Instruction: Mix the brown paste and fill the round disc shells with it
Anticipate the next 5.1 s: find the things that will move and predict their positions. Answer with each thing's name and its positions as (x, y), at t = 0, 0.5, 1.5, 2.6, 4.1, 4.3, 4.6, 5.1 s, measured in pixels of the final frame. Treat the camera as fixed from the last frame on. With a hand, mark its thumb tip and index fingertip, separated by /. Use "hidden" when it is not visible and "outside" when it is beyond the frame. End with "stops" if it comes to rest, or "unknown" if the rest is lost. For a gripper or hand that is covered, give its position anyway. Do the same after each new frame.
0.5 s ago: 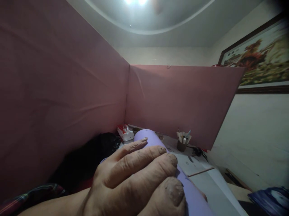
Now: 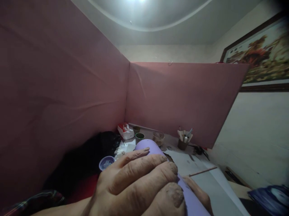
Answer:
purple thermos lid: (107, 163) (107, 163) (107, 163) (107, 163) (106, 130) (108, 120) (115, 114) (114, 112)

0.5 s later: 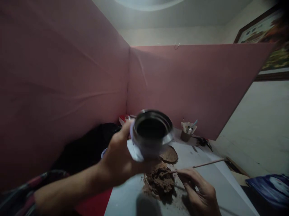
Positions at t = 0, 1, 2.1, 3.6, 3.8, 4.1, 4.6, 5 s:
purple thermos lid: (104, 154) (104, 154) (104, 154) (106, 121) (108, 111) (115, 105) stops

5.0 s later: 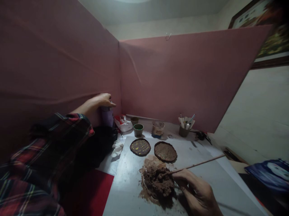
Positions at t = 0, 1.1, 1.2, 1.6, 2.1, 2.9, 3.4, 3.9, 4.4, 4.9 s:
long wooden stick: (197, 164) (197, 164) (196, 164) (194, 164) (195, 166) (220, 181) (220, 185) (211, 189) (214, 183) (205, 176)
left hand: (114, 106)/(111, 102) (116, 103)/(112, 98) (116, 104)/(111, 100) (115, 104)/(115, 98) (112, 99)/(111, 97) (144, 141)/(147, 133) (143, 146)/(143, 150) (141, 143)/(140, 150) (142, 145)/(141, 151) (142, 146)/(142, 151)
right hand: (180, 181)/(174, 182) (178, 183)/(173, 187) (178, 183)/(172, 186) (182, 174)/(186, 187) (187, 163)/(183, 168) (198, 171)/(189, 175) (195, 174)/(187, 179) (188, 179)/(183, 190) (197, 175)/(190, 184) (186, 171)/(183, 178)

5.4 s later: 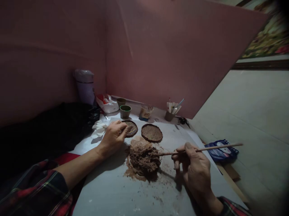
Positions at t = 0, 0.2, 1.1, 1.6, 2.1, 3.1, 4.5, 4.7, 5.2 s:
long wooden stick: (198, 150) (197, 153) (179, 151) (182, 150) (188, 149) (184, 149) (186, 149) (177, 148) (188, 148)
right hand: (187, 144)/(179, 150) (178, 148)/(171, 155) (167, 149)/(170, 157) (171, 150)/(171, 153) (173, 148)/(173, 151) (173, 148)/(174, 153) (176, 147)/(175, 151) (165, 149)/(165, 153) (172, 151)/(171, 152)

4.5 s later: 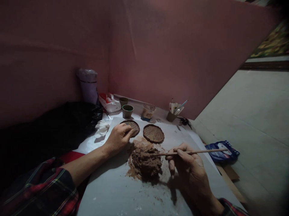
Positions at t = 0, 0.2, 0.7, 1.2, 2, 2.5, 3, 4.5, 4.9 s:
long wooden stick: (189, 152) (179, 151) (190, 152) (193, 159) (185, 158) (184, 153) (181, 149) (180, 145) (187, 144)
right hand: (178, 151)/(177, 154) (167, 151)/(167, 155) (174, 154)/(173, 155) (173, 153)/(168, 155) (167, 157)/(166, 157) (170, 148)/(170, 159) (173, 148)/(170, 146) (176, 142)/(176, 150) (185, 139)/(184, 146)

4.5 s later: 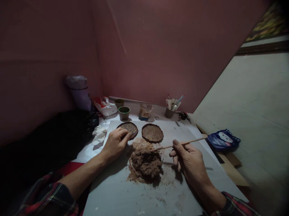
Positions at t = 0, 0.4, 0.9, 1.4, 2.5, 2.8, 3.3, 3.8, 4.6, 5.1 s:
long wooden stick: (179, 144) (185, 143) (184, 145) (191, 146) (205, 145) (199, 145) (202, 147) (204, 150) (206, 151) (208, 148)
right hand: (174, 141)/(175, 149) (183, 138)/(183, 145) (175, 141)/(177, 149) (185, 140)/(187, 148) (200, 137)/(195, 143) (195, 139)/(190, 146) (195, 139)/(189, 148) (200, 140)/(194, 153) (200, 141)/(193, 157) (197, 141)/(189, 152)

